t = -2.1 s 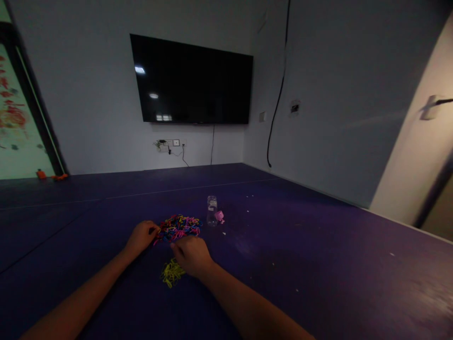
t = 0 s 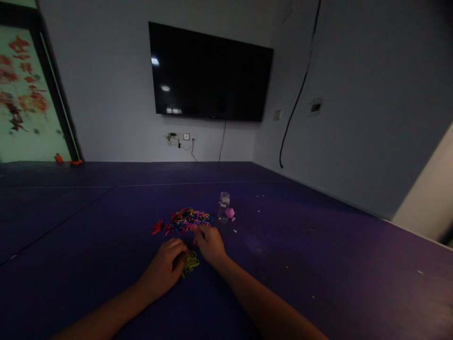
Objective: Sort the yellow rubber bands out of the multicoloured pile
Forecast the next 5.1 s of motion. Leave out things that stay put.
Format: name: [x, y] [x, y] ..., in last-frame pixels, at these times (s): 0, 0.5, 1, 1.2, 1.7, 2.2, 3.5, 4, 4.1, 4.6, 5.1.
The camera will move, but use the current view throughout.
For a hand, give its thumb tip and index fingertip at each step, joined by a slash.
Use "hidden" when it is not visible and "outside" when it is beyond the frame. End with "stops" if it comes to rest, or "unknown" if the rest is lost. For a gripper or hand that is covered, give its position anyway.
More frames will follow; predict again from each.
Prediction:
left hand: [185, 256]/[189, 262] [183, 247]/[190, 250] [173, 217]/[175, 217] [181, 215]/[181, 217] [181, 221]/[181, 223] [169, 215]/[168, 216] [165, 213]/[168, 221] [168, 219]/[168, 223] [166, 218]/[166, 221] [170, 220]/[171, 222] [169, 221]/[173, 223]

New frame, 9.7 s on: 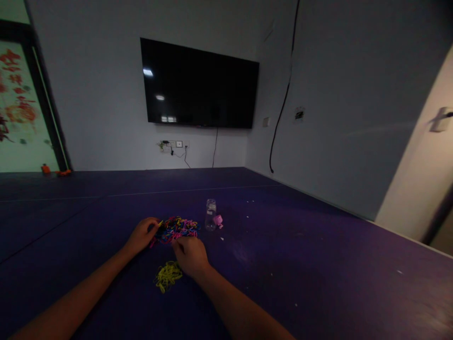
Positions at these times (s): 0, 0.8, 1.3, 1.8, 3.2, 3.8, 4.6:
yellow rubber band: [160, 224] [171, 256] hidden hidden hidden hidden hidden
left hand: [158, 226]/[158, 230] [168, 255]/[166, 260] [164, 245]/[166, 246] [164, 235]/[167, 236] [162, 235]/[164, 236] [162, 234]/[164, 239] [159, 233]/[164, 234]
right hand: [174, 243]/[176, 254] [184, 229]/[178, 243] [184, 229]/[178, 237] [183, 230]/[177, 239] [181, 230]/[177, 240] stops

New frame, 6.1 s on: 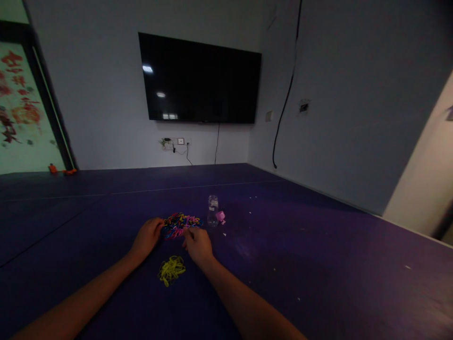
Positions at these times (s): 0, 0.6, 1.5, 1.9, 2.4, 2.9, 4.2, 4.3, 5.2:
yellow rubber band: hidden [167, 224] [172, 246] [172, 246] [172, 252] hidden hidden hidden hidden
left hand: [162, 225]/[166, 226] [162, 226]/[167, 224] [163, 221]/[168, 228] [160, 219]/[166, 231] [156, 217]/[165, 225] [149, 215]/[157, 222] [146, 211]/[161, 218] unknown
right hand: [184, 229]/[181, 239] [185, 228]/[180, 239] [184, 228]/[181, 240] [176, 234]/[175, 245] [173, 235]/[169, 248] [174, 234]/[168, 248] [180, 232]/[178, 246] stops

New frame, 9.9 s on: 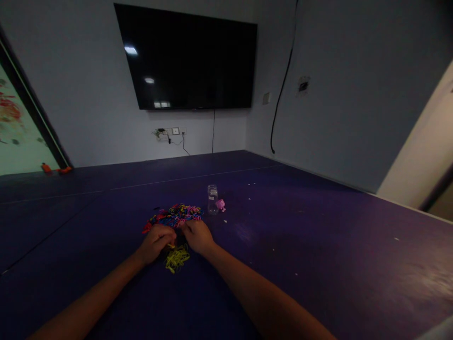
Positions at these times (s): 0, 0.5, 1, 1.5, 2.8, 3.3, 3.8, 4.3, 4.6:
left hand: [177, 236]/[172, 251] [176, 244]/[175, 255] [158, 217]/[160, 223] [153, 214]/[157, 216] [165, 217]/[167, 218] [171, 220]/[175, 223] [169, 224]/[174, 220] [169, 223]/[173, 218] [163, 218]/[168, 216]

